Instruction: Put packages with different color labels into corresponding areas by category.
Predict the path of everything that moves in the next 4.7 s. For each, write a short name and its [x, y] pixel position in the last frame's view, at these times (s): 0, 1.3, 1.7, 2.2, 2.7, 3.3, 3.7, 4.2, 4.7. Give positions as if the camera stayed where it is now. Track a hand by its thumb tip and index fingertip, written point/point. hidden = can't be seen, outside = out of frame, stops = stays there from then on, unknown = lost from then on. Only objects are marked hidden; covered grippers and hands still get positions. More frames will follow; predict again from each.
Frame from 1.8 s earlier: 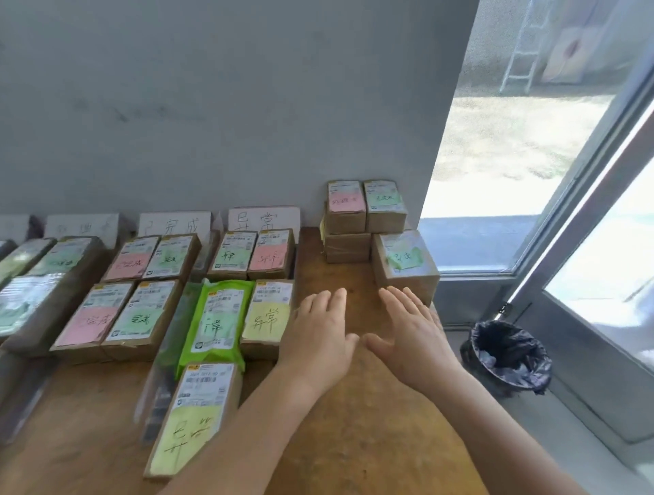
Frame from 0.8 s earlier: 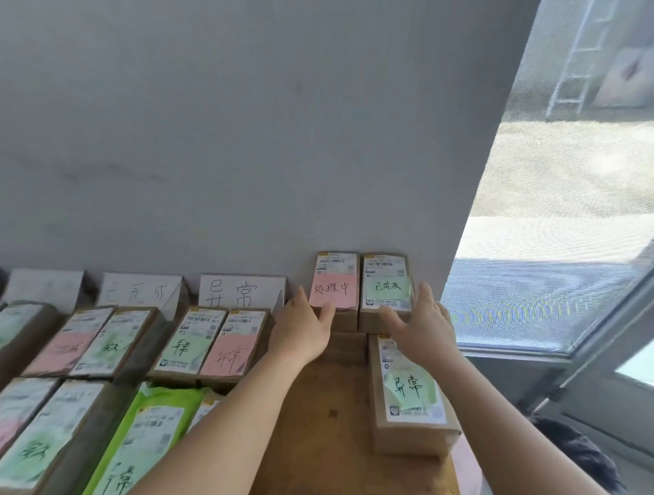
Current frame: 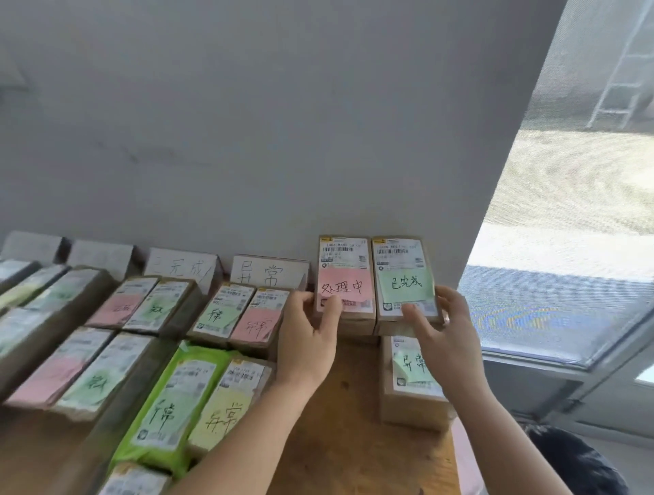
small box with pink 处理中 note: [344, 281] outside outside outside outside outside outside outside outside
small box with green 已完成 note: [405, 283] outside outside outside outside outside stops
left hand: [339, 295]/[324, 295] outside outside outside outside outside outside outside outside
right hand: [404, 306]/[427, 288] outside outside outside outside outside outside outside outside

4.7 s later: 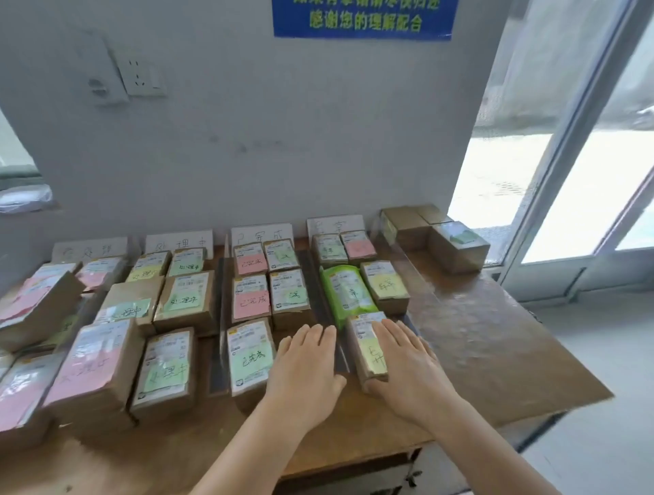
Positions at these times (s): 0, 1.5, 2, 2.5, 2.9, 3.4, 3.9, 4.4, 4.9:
larger box with green 异常 note: [459, 246] [459, 246] [460, 242] [440, 258] [440, 256] stops
box with yellow 已完成 note: [432, 215] [432, 215] [432, 215] [432, 215] [432, 215] [432, 215] [435, 216] [439, 219] [465, 240]
left hand: [346, 363]/[333, 310] [465, 255]/[448, 234] [470, 252]/[448, 239] [452, 257]/[435, 252] [449, 240]/[427, 232] [447, 239]/[427, 229] [447, 239]/[427, 232] [448, 239]/[427, 232] [456, 240]/[432, 229]
right hand: [357, 373]/[375, 307] [482, 252]/[493, 236] [476, 248]/[480, 239] [463, 264]/[461, 249] [460, 245]/[457, 238] [434, 226]/[431, 217] [429, 223]/[437, 219] [438, 223]/[445, 216] [486, 243]/[477, 240]

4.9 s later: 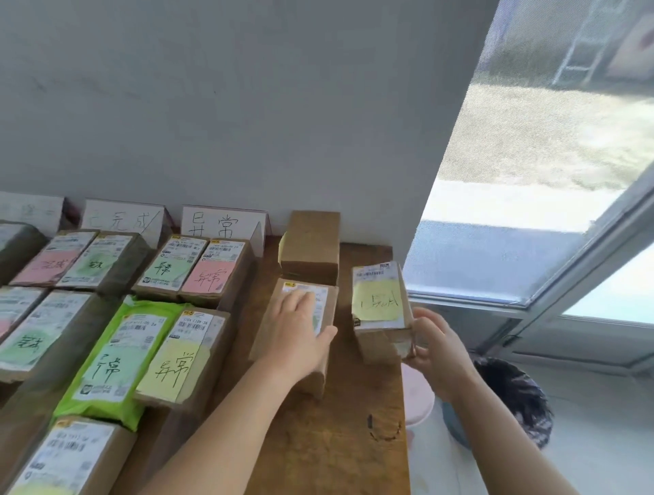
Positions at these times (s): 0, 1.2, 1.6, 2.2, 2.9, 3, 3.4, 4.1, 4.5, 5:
larger box with green 异常 note: [297, 329] [221, 312] outside outside outside outside outside outside outside outside
box with yellow 已完成 note: [381, 308] [357, 286] [160, 376] [125, 491] [169, 477] [183, 475] [202, 469] [213, 434] [197, 429] [158, 390]
left hand: [336, 316]/[312, 280] [215, 374]/[170, 296] outside outside outside outside outside outside outside/[108, 491] outside/[28, 444]
right hand: [407, 330]/[403, 314] [366, 347]/[357, 311] outside/[117, 432] outside outside outside outside outside/[203, 485] outside/[185, 478] outside/[142, 436]

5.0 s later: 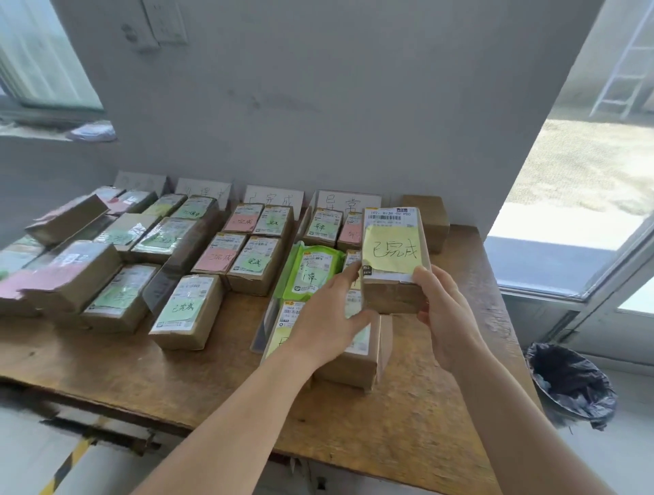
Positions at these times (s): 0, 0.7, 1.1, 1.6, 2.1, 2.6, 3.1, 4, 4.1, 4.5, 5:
box with yellow 已完成 note: [393, 257] [237, 265] [233, 310] [229, 297] stops
small box with yellow 已完成 note: [427, 217] [427, 217] [427, 217] [427, 217] [427, 217] [427, 217] [427, 217] [444, 214] [451, 214] [462, 222] [459, 195]
left hand: [378, 306]/[364, 257] [211, 300]/[196, 251] [200, 324]/[207, 298] [207, 315]/[212, 298] [271, 277]/[273, 241] [392, 246]/[386, 215] [432, 236]/[421, 210] [448, 229]/[439, 201] [457, 229]/[451, 202] [459, 236]/[445, 217] [458, 203]/[444, 195]
right hand: [413, 267]/[413, 260] [219, 283]/[244, 239] [229, 328]/[230, 298] [221, 325]/[226, 290] [279, 293]/[299, 249] [401, 265]/[412, 232] [444, 238]/[452, 214] [459, 219]/[460, 231] [467, 218]/[462, 239] [466, 220]/[468, 232] [477, 212]/[466, 212]

